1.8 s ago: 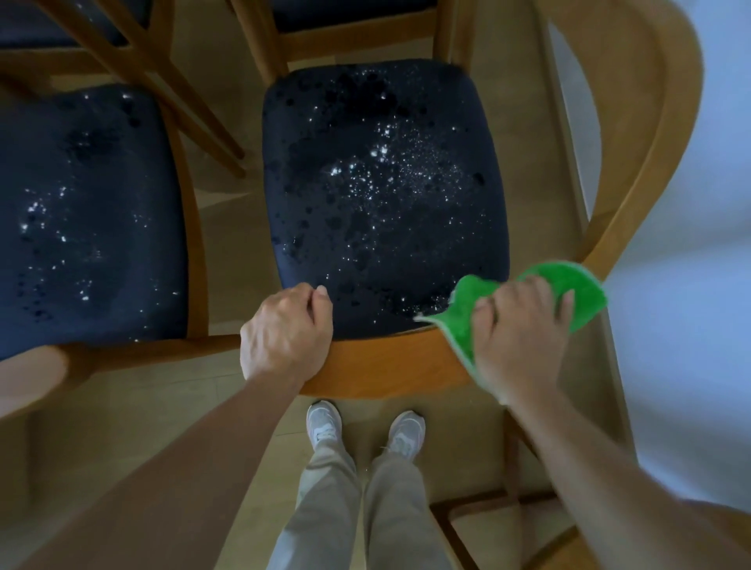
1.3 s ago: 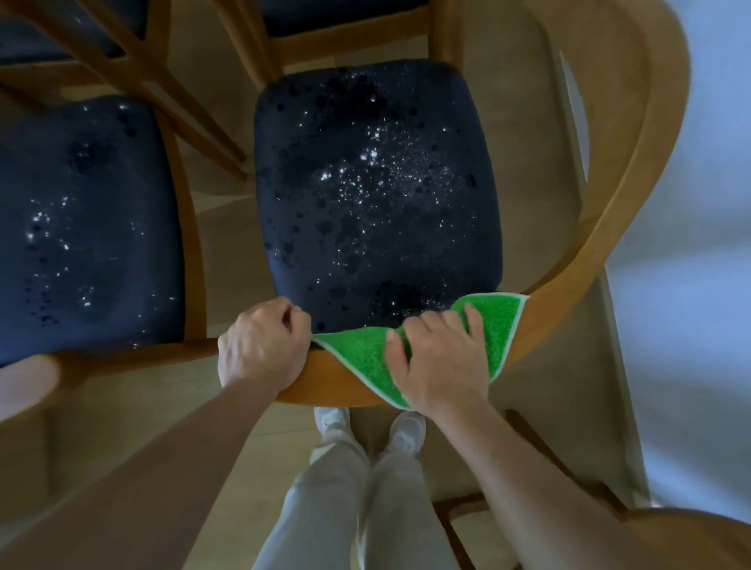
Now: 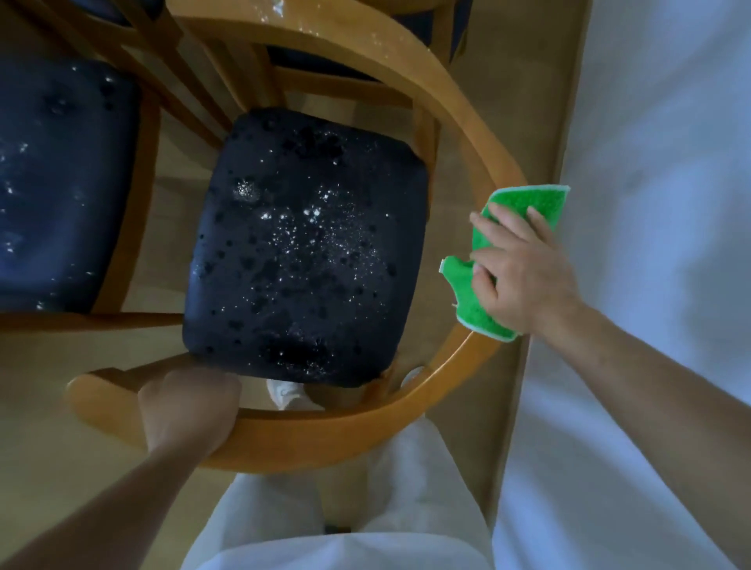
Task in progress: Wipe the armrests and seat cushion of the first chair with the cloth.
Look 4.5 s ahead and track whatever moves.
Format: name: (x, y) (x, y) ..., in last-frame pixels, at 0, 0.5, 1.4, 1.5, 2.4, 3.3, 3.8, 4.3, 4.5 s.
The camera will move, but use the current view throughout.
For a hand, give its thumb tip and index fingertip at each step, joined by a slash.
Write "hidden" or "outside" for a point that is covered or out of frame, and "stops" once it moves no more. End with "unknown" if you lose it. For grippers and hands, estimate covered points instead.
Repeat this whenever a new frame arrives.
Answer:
green cleaning cloth: (502, 259) (496, 256) (503, 181) (511, 198) hidden hidden hidden hidden (204, 62)
left hand: (227, 371)/(227, 385) (299, 418)/(289, 422) (549, 209)/(542, 234) (535, 215)/(532, 241) unknown
right hand: (473, 265)/(477, 264) (486, 275)/(530, 230) (510, 187)/(486, 195) (524, 215)/(491, 234) unknown

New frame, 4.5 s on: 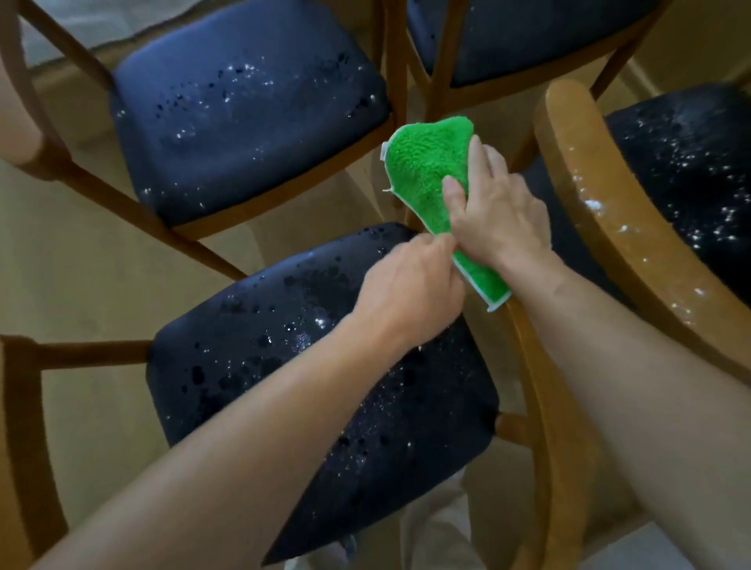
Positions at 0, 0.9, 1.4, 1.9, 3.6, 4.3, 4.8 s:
green cleaning cloth: (444, 200) (430, 185) (502, 277) (473, 215) (567, 367) (373, 330) (364, 320)
left hand: (461, 268)/(458, 254) (411, 135)/(406, 86) (506, 267)/(537, 208) (503, 136)/(470, 169) (609, 360)/(621, 322) (63, 352)/outside (59, 362)/outside
right hand: (446, 176)/(478, 133) (427, 119)/(425, 138) (511, 256)/(523, 216) (485, 166)/(482, 195) (558, 418)/(591, 355) (390, 295)/(393, 323) (337, 319)/(367, 282)

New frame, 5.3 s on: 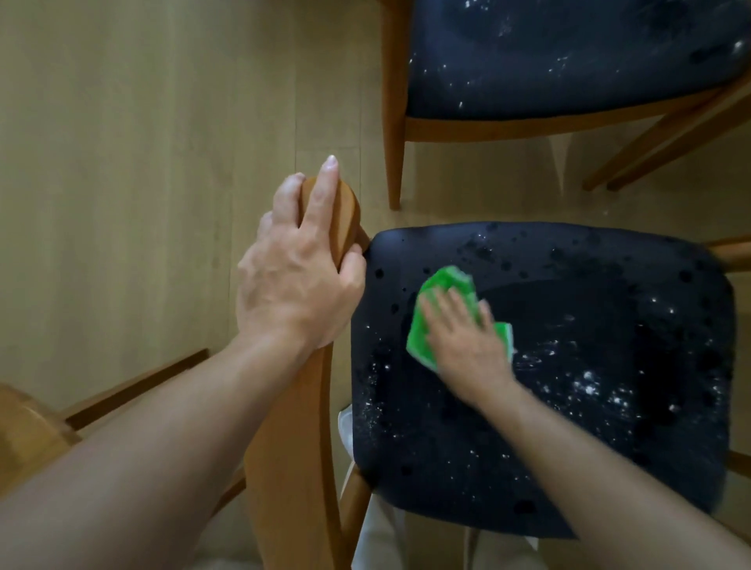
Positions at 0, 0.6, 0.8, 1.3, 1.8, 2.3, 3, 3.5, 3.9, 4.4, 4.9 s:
green cleaning cloth: (455, 327) (406, 392) (422, 349) (387, 392) (420, 271) (426, 417) (433, 390) (479, 343) (532, 371) (478, 385) (509, 395)
left hand: (357, 242)/(324, 153) (358, 243)/(323, 154) (358, 245)/(324, 155) (358, 242)/(326, 152) (357, 239)/(328, 150) (353, 237)/(324, 149) (358, 235)/(326, 146) (356, 234)/(324, 148) (355, 236)/(325, 149) (357, 237)/(327, 148) (375, 255)/(375, 170)
right hand: (434, 332)/(430, 289) (373, 428)/(367, 383) (390, 367)/(384, 324) (365, 441)/(351, 401) (378, 259)/(394, 223) (408, 446)/(392, 409) (394, 427)/(396, 380) (483, 362)/(484, 313) (501, 350)/(522, 314) (439, 381)/(438, 346) (471, 370)/(494, 340)

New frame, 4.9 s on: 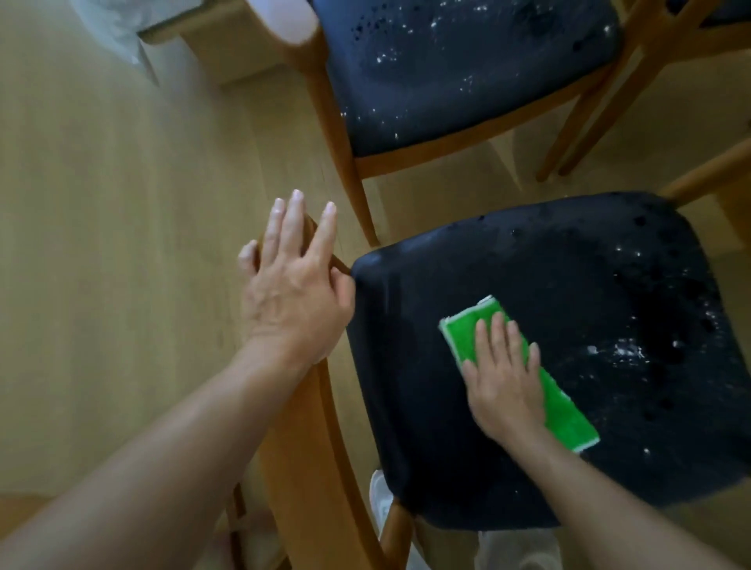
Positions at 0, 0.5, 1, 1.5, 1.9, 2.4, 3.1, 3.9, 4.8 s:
green cleaning cloth: (516, 376) (649, 344) (594, 369) (591, 361) (583, 344) (638, 279) (598, 402) (622, 294) (486, 275)
left hand: (341, 265)/(322, 195) (459, 341)/(426, 277) (475, 393)/(429, 290) (478, 399)/(430, 292) (478, 400)/(431, 293) (477, 403)/(431, 292) (475, 403)/(430, 294) (475, 404)/(432, 293) (473, 403)/(426, 298)
right hand: (473, 363)/(487, 328) (634, 309)/(668, 282) (567, 350)/(574, 309) (554, 342)/(569, 306) (549, 327)/(579, 292) (607, 256)/(640, 230) (561, 384)/(571, 353) (595, 272)/(616, 236) (450, 255)/(458, 219)

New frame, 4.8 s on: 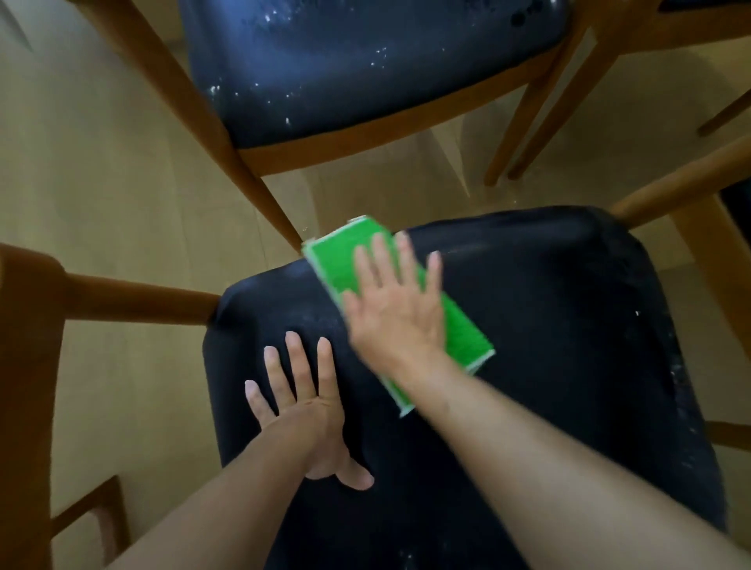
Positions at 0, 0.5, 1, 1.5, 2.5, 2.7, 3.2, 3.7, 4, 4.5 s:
green cleaning cloth: (397, 311) (581, 274) (444, 449) (527, 347) (516, 323) (461, 467) (581, 502) (425, 550) (392, 553) (381, 557)
left hand: (369, 493)/(312, 346) (372, 493)/(311, 345) (364, 498)/(309, 344) (374, 494)/(311, 341) (376, 498)/(313, 339) (377, 502)/(315, 337) (383, 495)/(315, 340) (381, 490)/(315, 334) (377, 484)/(323, 331) (377, 490)/(322, 338)
right hand: (349, 285)/(362, 236) (548, 228)/(571, 202) (401, 462)/(410, 394) (483, 337)/(506, 293) (481, 309)/(516, 264) (415, 470)/(459, 415) (580, 473)/(647, 463) (418, 484)/(463, 443) (390, 529)/(418, 468) (365, 501)/(427, 486)

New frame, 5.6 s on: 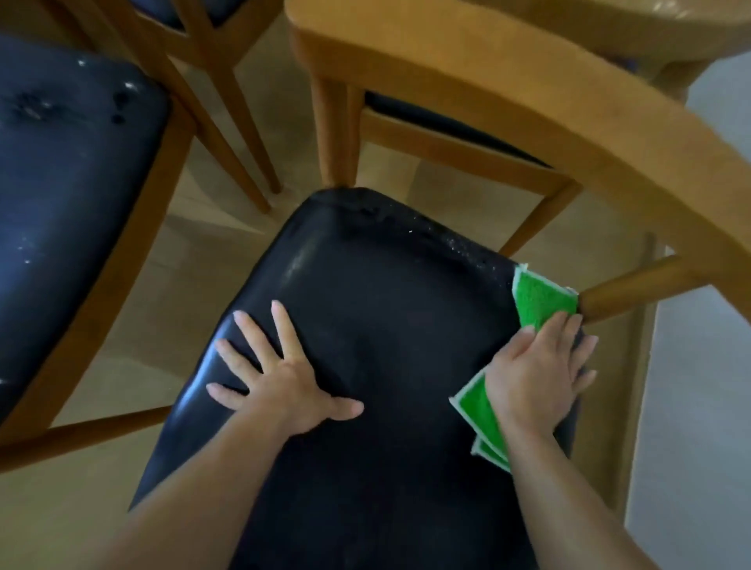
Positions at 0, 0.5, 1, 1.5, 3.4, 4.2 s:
green cleaning cloth: (522, 367) (450, 285) (359, 256) (407, 243) outside (469, 441)
left hand: (369, 402)/(274, 300) (370, 412)/(270, 306) (369, 425)/(267, 312) (369, 422)/(268, 310) (116, 489)/(112, 509) (248, 526)/(239, 546)
right hand: (531, 330)/(564, 315) (436, 249)/(446, 226) (322, 215)/(337, 190) (392, 207)/(403, 192) outside (487, 436)/(443, 394)

